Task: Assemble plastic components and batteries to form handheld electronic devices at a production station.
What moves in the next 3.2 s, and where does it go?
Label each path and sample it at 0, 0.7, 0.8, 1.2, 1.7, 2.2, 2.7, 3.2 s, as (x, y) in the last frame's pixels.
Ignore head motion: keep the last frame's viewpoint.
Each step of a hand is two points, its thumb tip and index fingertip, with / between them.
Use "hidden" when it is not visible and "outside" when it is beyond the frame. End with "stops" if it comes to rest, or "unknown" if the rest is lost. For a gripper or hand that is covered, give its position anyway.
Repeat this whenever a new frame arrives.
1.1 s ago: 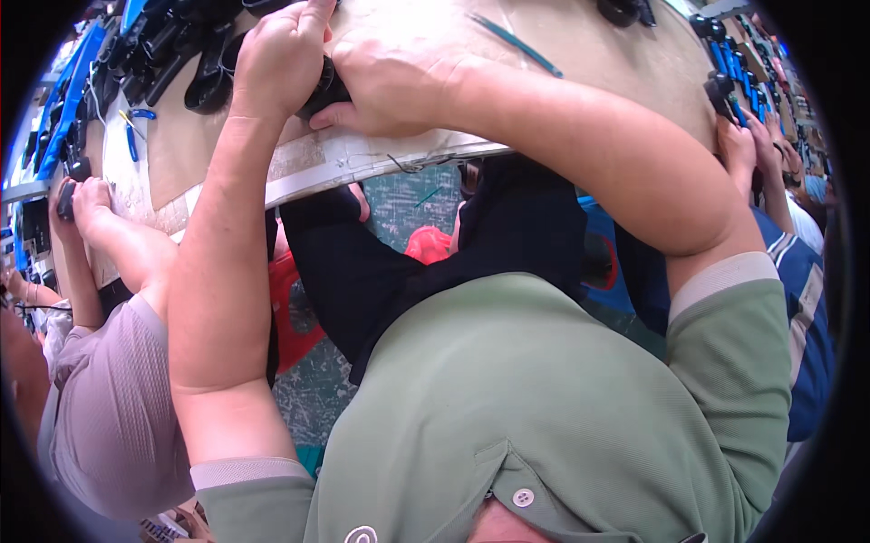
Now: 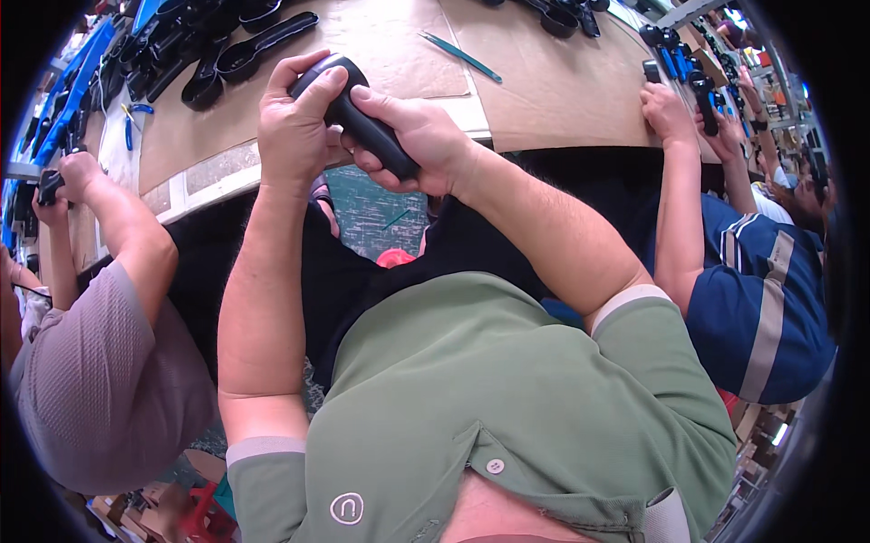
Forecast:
black handheld fan body: (356, 117) (345, 108) (340, 108) (310, 126) (335, 126) (340, 131) (319, 135) (333, 181)
left hand: (333, 71)/(326, 56) (332, 73)/(327, 54) (319, 77)/(316, 55) (261, 128)/(287, 66) (277, 102)/(309, 69) (308, 121)/(313, 68) (281, 130)/(281, 83) (278, 197)/(311, 170)
right hand: (366, 85)/(344, 139) (330, 130)/(343, 151) (331, 145)/(348, 152) (342, 173)/(345, 160) (377, 121)/(360, 162) (390, 170)/(371, 176) (384, 157)/(369, 141) (364, 202)/(350, 134)

